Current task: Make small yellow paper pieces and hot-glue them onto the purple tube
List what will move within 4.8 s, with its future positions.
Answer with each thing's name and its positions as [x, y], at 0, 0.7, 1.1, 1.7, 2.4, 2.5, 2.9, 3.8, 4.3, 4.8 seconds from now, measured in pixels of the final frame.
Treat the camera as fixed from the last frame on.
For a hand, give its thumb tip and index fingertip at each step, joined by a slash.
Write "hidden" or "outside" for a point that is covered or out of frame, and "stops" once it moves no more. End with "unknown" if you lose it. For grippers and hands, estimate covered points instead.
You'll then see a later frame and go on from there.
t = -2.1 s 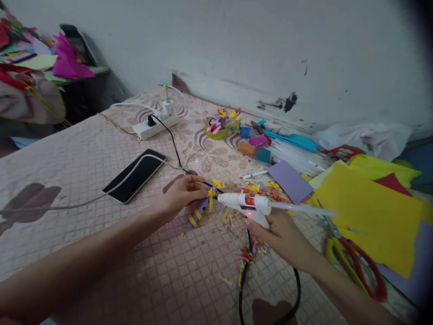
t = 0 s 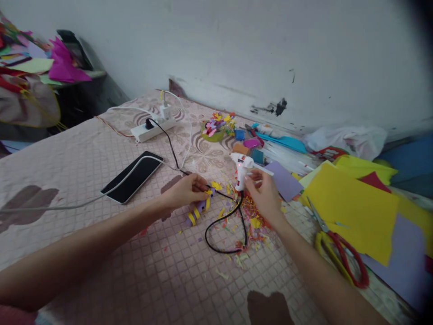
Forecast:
white hot glue gun: [242, 165] [254, 173] stops
left hand: [210, 198]/[206, 187] [206, 193]/[204, 192] [208, 195]/[206, 194] [209, 195]/[209, 194] [207, 195]/[208, 191] [208, 195]/[208, 191] [206, 197]/[206, 193] [203, 190]/[203, 188] [200, 203]/[203, 202] [195, 200]/[198, 196]
right hand: [247, 178]/[251, 174] [220, 203]/[214, 201] [217, 206]/[210, 205] [216, 206]/[207, 204] [219, 206]/[208, 195] [219, 207]/[208, 196] [219, 209]/[207, 197] [219, 208]/[208, 196] [219, 208]/[208, 196] [227, 202]/[219, 193]

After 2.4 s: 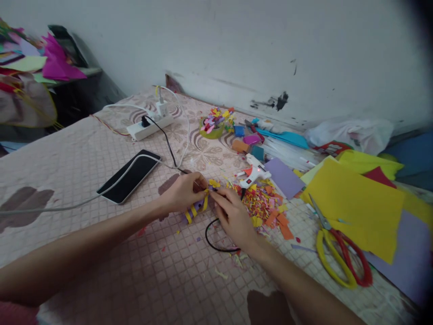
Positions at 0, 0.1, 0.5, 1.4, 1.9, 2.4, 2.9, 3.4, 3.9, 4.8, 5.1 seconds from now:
purple tube with yellow paper decorations: [200, 203] [199, 203] [200, 203] [199, 202] [201, 201] [201, 202] [212, 206] [212, 210] [210, 206] [205, 193] [205, 199]
left hand: [205, 193]/[206, 189] [206, 193]/[206, 189] [204, 195]/[204, 191] [200, 189]/[200, 186] [197, 202]/[200, 201] [192, 199]/[195, 195] [198, 207]/[199, 198] [205, 210]/[204, 196] [211, 208]/[211, 190] [209, 201]/[205, 178] [195, 197]/[192, 181]
right hand: [218, 205]/[206, 194] [218, 205]/[206, 194] [218, 207]/[205, 196] [217, 206]/[206, 195] [218, 206]/[206, 194] [225, 200]/[217, 191] [228, 207]/[225, 205] [229, 211]/[229, 215] [226, 204]/[222, 206] [293, 229]/[294, 227] [269, 223]/[265, 224]

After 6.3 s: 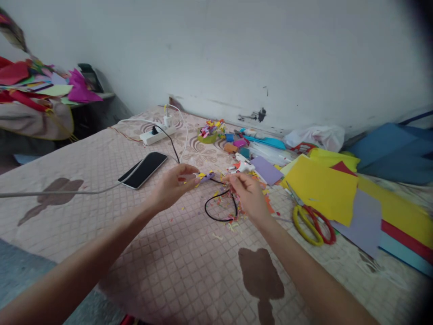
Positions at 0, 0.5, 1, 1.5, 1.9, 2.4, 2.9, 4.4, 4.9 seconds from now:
purple tube with yellow paper decorations: [203, 178] [199, 181] [200, 179] [201, 178] [198, 175] [197, 177] [196, 183] stops
left hand: [200, 180]/[199, 174] [205, 188]/[204, 179] [199, 185]/[197, 173] [196, 184]/[198, 172] [193, 182]/[196, 168] [196, 185]/[193, 169] [270, 221]/[264, 208] [274, 244]/[266, 236] [275, 242]/[270, 206]
right hand: [228, 178]/[223, 181] [220, 181]/[221, 189] [209, 180]/[210, 182] [215, 169]/[215, 173] [255, 170]/[257, 173] [326, 188]/[321, 189] [297, 205]/[280, 207] [287, 214]/[284, 218] [280, 221]/[274, 223]

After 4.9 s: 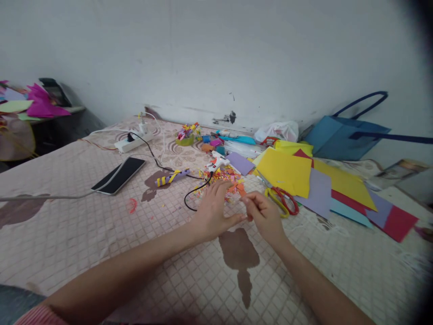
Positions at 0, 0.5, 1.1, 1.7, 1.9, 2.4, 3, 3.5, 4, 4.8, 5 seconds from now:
purple tube with yellow paper decorations: [172, 178] [172, 178] [183, 173] [177, 174] [178, 176] [201, 187] [209, 201] [211, 208] [213, 212] [211, 216] [210, 218]
left hand: [244, 215]/[237, 186] [236, 209]/[235, 197] [194, 176]/[190, 170] [176, 177]/[178, 168] [179, 179]/[183, 166] [196, 191]/[204, 176] [207, 211]/[213, 192] [207, 203]/[209, 191] [214, 217]/[214, 211] [212, 218]/[209, 217] [212, 220]/[209, 218]
right hand: [247, 198]/[244, 202] [235, 210]/[231, 210] [246, 195]/[242, 196] [238, 201]/[235, 205] [238, 201]/[235, 204] [234, 201]/[231, 197] [222, 211]/[224, 196] [225, 209]/[227, 204] [221, 217]/[223, 211] [218, 221]/[220, 213] [218, 222]/[220, 213]

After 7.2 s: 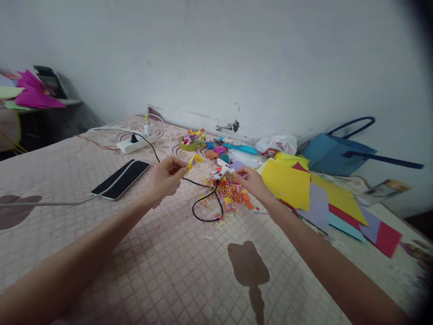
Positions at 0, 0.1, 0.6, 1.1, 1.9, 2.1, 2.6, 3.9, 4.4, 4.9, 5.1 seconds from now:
white hot glue gun: [223, 169] [223, 168] [225, 158] [264, 182] [248, 226] [247, 225] [245, 223] [246, 204] [215, 169] [211, 169] [211, 169]
purple tube with yellow paper decorations: [189, 164] [187, 165] [182, 167] [199, 190] [210, 197] [209, 198] [210, 198] [193, 178] [195, 184] [200, 189] [200, 189]
left hand: [190, 170]/[185, 168] [188, 171]/[183, 170] [180, 171]/[178, 170] [196, 194]/[199, 193] [202, 203]/[205, 205] [203, 203]/[206, 205] [204, 204]/[207, 204] [189, 183]/[190, 184] [193, 190]/[194, 190] [196, 195]/[198, 194] [197, 195]/[198, 195]
right hand: [234, 175]/[235, 178] [227, 169]/[231, 174] [223, 160]/[226, 167] [257, 197]/[257, 206] [240, 240]/[246, 247] [239, 240]/[243, 243] [237, 239]/[239, 242] [239, 217]/[246, 229] [216, 174]/[217, 174] [210, 199]/[203, 198] [208, 198]/[203, 197]

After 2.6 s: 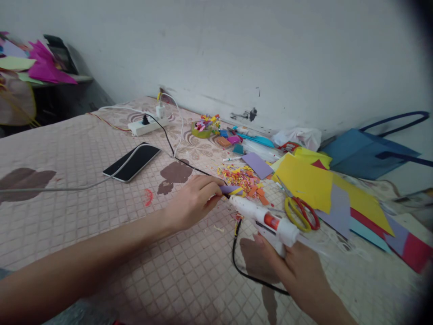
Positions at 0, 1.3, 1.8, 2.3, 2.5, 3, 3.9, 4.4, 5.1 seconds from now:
white hot glue gun: [267, 222] [270, 201] [231, 159] stops
purple tube with yellow paper decorations: [227, 190] [209, 167] [211, 173] [216, 179] [216, 179] [216, 180] [215, 182] [215, 182] [217, 185]
left hand: [220, 195]/[223, 196] [204, 172]/[206, 172] [208, 180]/[209, 180] [211, 185]/[214, 185] [212, 185]/[214, 186] [212, 186]/[214, 186] [212, 188]/[214, 189] stops
right hand: [256, 237]/[256, 239] [259, 214]/[265, 227] [231, 165]/[232, 165] [226, 191]/[220, 190] [225, 190]/[220, 188] [223, 189]/[217, 187] [222, 186]/[218, 187] [222, 187]/[216, 188] [223, 187]/[219, 178]

